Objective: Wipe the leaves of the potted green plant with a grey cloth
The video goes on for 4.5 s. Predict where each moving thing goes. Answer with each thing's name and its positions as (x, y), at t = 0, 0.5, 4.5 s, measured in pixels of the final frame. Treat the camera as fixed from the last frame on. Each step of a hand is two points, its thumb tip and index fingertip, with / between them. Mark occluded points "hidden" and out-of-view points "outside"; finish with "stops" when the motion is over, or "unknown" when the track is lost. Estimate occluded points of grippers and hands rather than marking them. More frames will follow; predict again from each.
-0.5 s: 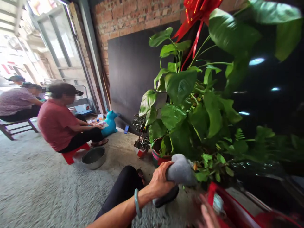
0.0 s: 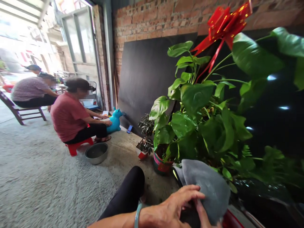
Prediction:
grey cloth: (205, 189) (225, 160) (199, 183)
left hand: outside/(204, 198) (171, 154)/(171, 150) (164, 152)/(162, 152)

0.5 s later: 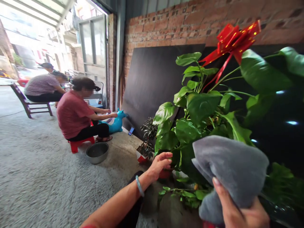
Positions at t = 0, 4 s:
grey cloth: (230, 172) (201, 194)
left hand: (174, 161)/(173, 156) (166, 158)/(164, 158)
right hand: (212, 167)/(222, 172) (203, 200)/(204, 199)

